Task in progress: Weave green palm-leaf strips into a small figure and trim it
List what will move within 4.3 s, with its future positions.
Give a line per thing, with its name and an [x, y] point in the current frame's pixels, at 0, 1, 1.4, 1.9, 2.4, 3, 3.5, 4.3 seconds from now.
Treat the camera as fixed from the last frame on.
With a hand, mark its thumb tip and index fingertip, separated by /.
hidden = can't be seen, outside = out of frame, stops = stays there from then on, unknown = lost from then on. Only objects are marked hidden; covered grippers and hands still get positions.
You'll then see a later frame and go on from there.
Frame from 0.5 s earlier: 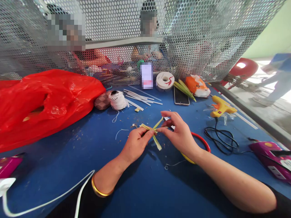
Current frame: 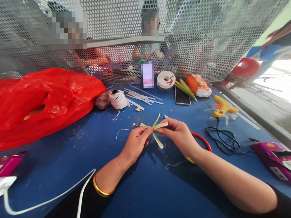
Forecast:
woven palm-leaf figure: [153, 129] [158, 130] [159, 131] [157, 132] [157, 133] [156, 134] [157, 134] [161, 132]
left hand: [154, 126]/[152, 139] [161, 133]/[160, 137] [162, 134]/[161, 137] [155, 127]/[153, 131] [157, 128]/[157, 132] [159, 133]/[156, 135] [161, 135]/[158, 136] [165, 138]/[160, 137]
right hand: [156, 130]/[159, 129] [159, 126]/[161, 128] [161, 126]/[162, 128] [159, 127]/[161, 128] [158, 128]/[160, 130] [154, 132]/[156, 133] [155, 131]/[157, 134] [160, 122]/[163, 128]

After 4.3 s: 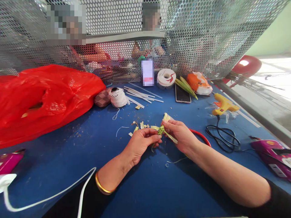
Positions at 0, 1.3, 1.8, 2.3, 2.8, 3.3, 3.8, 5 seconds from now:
woven palm-leaf figure: [161, 130] [153, 138] [155, 146] stops
wide tapered palm leaf: [188, 86] [188, 86] [188, 86] [188, 86] [189, 85] [183, 82] [135, 155] [152, 150]
left hand: [165, 136]/[161, 135] [160, 133]/[154, 134] [147, 129]/[149, 127] [146, 126]/[148, 125] [152, 122]/[154, 123] [150, 118]/[152, 119] [151, 120]/[152, 124] [156, 126]/[158, 131]
right hand: [161, 120]/[163, 126] [153, 127]/[157, 131] [169, 113]/[169, 111] unknown

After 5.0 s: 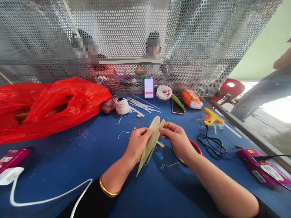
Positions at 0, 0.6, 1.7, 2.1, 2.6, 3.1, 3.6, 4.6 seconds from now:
wide tapered palm leaf: [150, 142] [154, 134] [155, 132] [151, 138] [152, 139] [152, 146] [154, 146] [150, 146]
left hand: [154, 130]/[155, 135] [154, 133]/[156, 134] [152, 131]/[153, 129] [155, 132]/[154, 129] [153, 130]/[155, 130] [151, 129]/[155, 129] [157, 131]/[154, 131] [155, 131]/[153, 132]
right hand: [159, 128]/[159, 128] [159, 133]/[158, 134] [156, 133]/[156, 134] [158, 132]/[158, 134] [157, 132]/[159, 135] [156, 133]/[159, 140] [156, 132]/[159, 137] [155, 133]/[159, 137]

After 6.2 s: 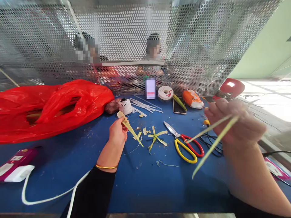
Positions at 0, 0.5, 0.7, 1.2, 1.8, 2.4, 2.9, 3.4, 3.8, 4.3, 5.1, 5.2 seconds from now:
wide tapered palm leaf: [129, 127] [133, 131] [133, 131] [129, 129] [149, 129] [150, 127] [151, 129] [140, 121] [136, 122] [133, 120] [148, 126] [145, 125]
thin palm-leaf strip: [218, 138] [195, 112] [179, 115] [138, 122] [146, 121] stops
left hand: [124, 117]/[124, 117] [130, 118]/[131, 118] [130, 117]/[130, 118] [125, 112]/[123, 114] [147, 122]/[148, 124] [147, 122]/[147, 121] [150, 124]/[150, 124] [136, 116]/[135, 117] [147, 122]/[147, 122] [146, 120]/[145, 120] [148, 127]/[150, 133] [144, 125]/[145, 132]
right hand: [234, 111]/[234, 119] [201, 103]/[202, 106] unknown

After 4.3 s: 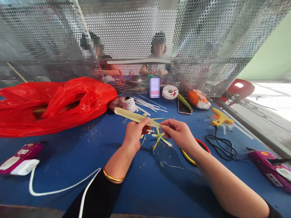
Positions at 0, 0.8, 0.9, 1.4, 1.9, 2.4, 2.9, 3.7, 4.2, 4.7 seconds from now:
red and yellow scissors: [189, 145] [189, 145] [187, 143] [186, 139] [163, 137] [152, 136] [149, 135] [177, 126] [184, 138] [190, 137]
wide tapered palm leaf: [137, 118] [153, 125] [149, 123] [141, 117] [139, 114] [138, 117] [137, 117] [129, 131] [142, 137] [151, 127]
left hand: [150, 118]/[149, 119] [153, 126]/[154, 132] [148, 124]/[149, 130] [140, 117]/[142, 122] [136, 114]/[139, 118] [137, 116]/[139, 120] [136, 116]/[137, 120] [134, 113]/[135, 117] [142, 117]/[143, 118] [140, 115]/[134, 103]
right hand: [161, 126]/[161, 128] [176, 125]/[176, 125] [184, 135]/[184, 133] [191, 141]/[188, 130] [159, 141]/[160, 127] [147, 137]/[150, 127] [143, 133]/[148, 127] [174, 127]/[177, 120] [180, 139]/[181, 135] [159, 134]/[159, 140]

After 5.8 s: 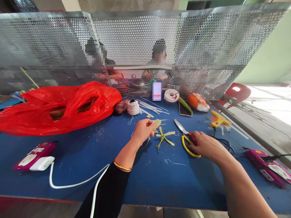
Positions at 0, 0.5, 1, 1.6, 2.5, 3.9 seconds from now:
red and yellow scissors: [188, 137] [188, 130] [168, 126] [166, 131] stops
wide tapered palm leaf: [156, 124] [148, 120] [144, 117] [148, 118] [148, 119] [147, 123]
left hand: [157, 125]/[156, 127] [149, 119]/[150, 122] [144, 117]/[147, 118] [148, 119]/[150, 121] [148, 121]/[150, 123] [148, 121]/[150, 124]
right hand: [190, 141]/[190, 137] [191, 135]/[189, 125] [163, 133]/[164, 122] [162, 136]/[160, 126] [162, 136]/[159, 128] [162, 134]/[161, 130]

